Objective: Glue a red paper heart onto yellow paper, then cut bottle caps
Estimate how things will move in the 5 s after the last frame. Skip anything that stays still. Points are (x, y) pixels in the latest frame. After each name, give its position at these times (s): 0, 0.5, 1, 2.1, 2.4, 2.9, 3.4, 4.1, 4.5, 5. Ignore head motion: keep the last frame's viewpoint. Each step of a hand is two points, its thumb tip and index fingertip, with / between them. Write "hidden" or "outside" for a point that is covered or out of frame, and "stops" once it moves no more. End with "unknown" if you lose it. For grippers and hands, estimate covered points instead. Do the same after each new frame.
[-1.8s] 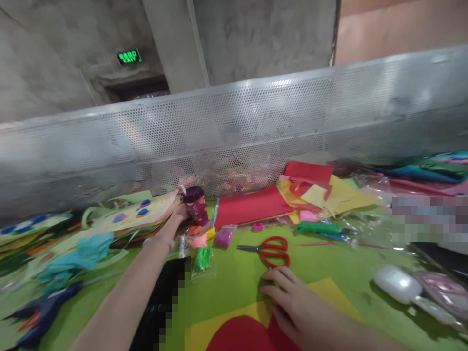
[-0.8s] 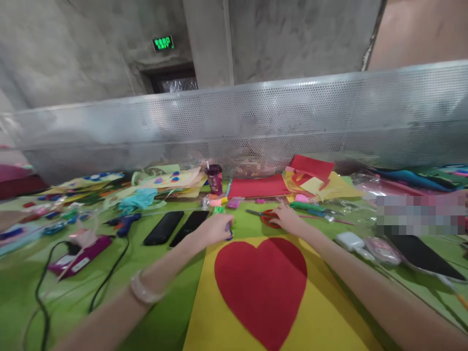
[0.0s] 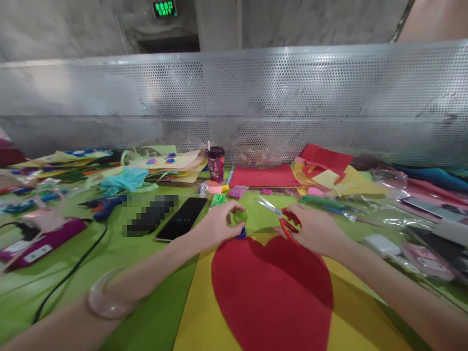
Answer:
red-handled scissors: (282, 216) (278, 226) (276, 227) (277, 228) (278, 229) (280, 236) (285, 230) (282, 225) stops
green bottle cap: (239, 215) (241, 218) (241, 219) (238, 209) (239, 212) (242, 205) (242, 205) (245, 208) stops
left hand: (244, 224)/(244, 212) (250, 226)/(238, 215) (251, 226)/(237, 216) (248, 215)/(238, 208) (248, 215)/(239, 209) (247, 209)/(241, 201) (244, 207)/(244, 197) (244, 208)/(246, 198) (248, 211)/(239, 209) (246, 205)/(236, 211)
right hand: (282, 224)/(286, 219) (284, 231)/(285, 231) (284, 234)/(285, 230) (283, 234)/(290, 241) (284, 236)/(288, 238) (280, 243)/(286, 256) (275, 232)/(287, 250) unknown

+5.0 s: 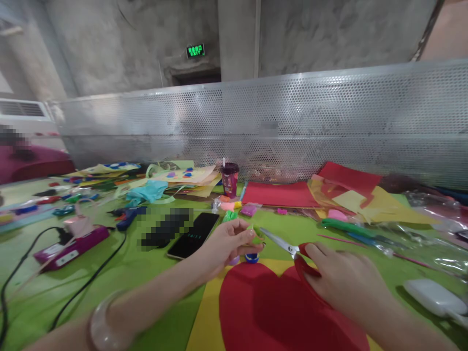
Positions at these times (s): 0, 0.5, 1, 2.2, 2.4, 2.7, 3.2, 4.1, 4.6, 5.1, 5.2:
red-handled scissors: (297, 253) (302, 265) (308, 263) (304, 255) (303, 255) (302, 254) (301, 256) (301, 254) (300, 259) (304, 269) (305, 271)
left hand: (260, 229)/(248, 233) (255, 225)/(254, 227) (254, 229)/(258, 219) (256, 235)/(260, 236) (255, 236)/(258, 234) (255, 233)/(254, 237) (255, 233)/(251, 238) (254, 234)/(253, 236) (255, 231)/(254, 238) (250, 232)/(257, 235) (249, 233)/(257, 236)
right hand: (304, 259)/(307, 262) (298, 276)/(312, 288) (296, 267)/(320, 293) (307, 259)/(318, 271) unknown

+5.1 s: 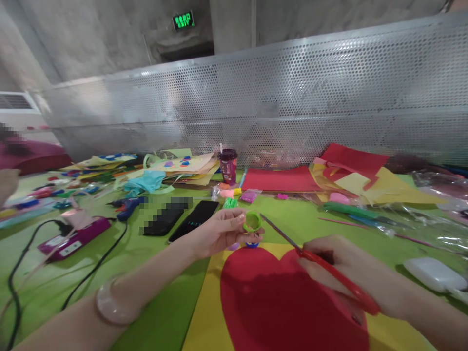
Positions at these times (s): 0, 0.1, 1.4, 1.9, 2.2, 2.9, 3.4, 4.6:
red-handled scissors: (305, 253) (306, 255) (300, 240) (300, 239) (301, 244) (299, 243) (296, 245) (299, 241)
left hand: (248, 219)/(256, 221) (248, 220)/(256, 222) (254, 216)/(246, 223) (253, 216)/(247, 222) (249, 213)/(249, 223) (250, 217)/(246, 221) (249, 213)/(249, 221) (252, 215)/(244, 225)

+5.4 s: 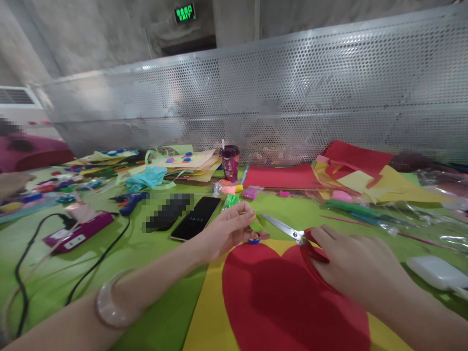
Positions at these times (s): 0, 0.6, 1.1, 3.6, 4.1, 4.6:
red-handled scissors: (303, 239) (303, 252) (303, 250) (316, 219) (326, 238) (321, 241)
green bottle cap: (257, 223) (249, 218) (247, 222) hidden (281, 222) (279, 230)
left hand: (258, 212)/(247, 220) (251, 208)/(250, 214) (254, 212)/(253, 223) (275, 241)/(284, 229) (271, 213)/(276, 213) (274, 213)/(276, 220)
right hand: (314, 242)/(317, 247) (302, 259)/(315, 276) (299, 254)/(318, 270) (295, 219)/(299, 227) (332, 243)/(328, 241) (332, 244)/(330, 245)

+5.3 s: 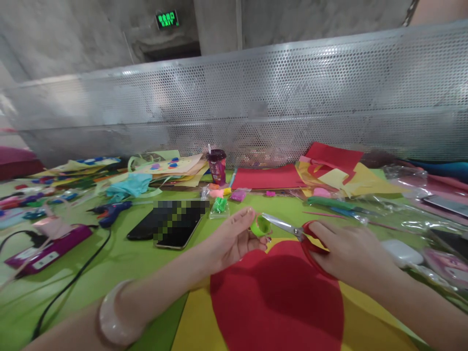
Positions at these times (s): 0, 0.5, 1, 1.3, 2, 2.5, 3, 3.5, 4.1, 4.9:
red-handled scissors: (301, 234) (301, 235) (302, 234) (303, 235) (307, 250) (303, 249) (301, 240) (300, 236) (301, 247) (301, 241)
left hand: (257, 210)/(255, 219) (259, 209)/(256, 218) (259, 208)/(254, 218) (258, 209)/(254, 218) (255, 206)/(257, 219) (255, 205)/(255, 224) (256, 208)/(256, 220) (256, 210)/(259, 223) (257, 206)/(257, 225) (259, 208)/(259, 229)
right hand: (307, 234)/(311, 236) (307, 237)/(309, 236) (307, 237)/(309, 237) (309, 237)/(312, 238) (303, 256)/(321, 269) (297, 261)/(316, 269) (306, 246)/(313, 255) (307, 239)/(308, 239) (302, 255)/(316, 268) (310, 248)/(312, 254)

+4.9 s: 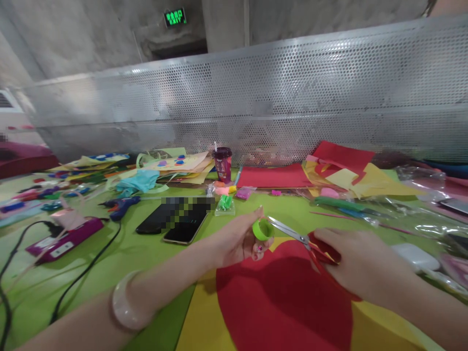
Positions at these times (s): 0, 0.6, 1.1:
green bottle cap: (263, 229) (264, 220) (266, 214)
left hand: (266, 207)/(265, 227) (264, 199)/(266, 213) (271, 208)/(266, 211)
right hand: (318, 249)/(320, 255) (318, 243)/(322, 251) (305, 255)/(329, 269)

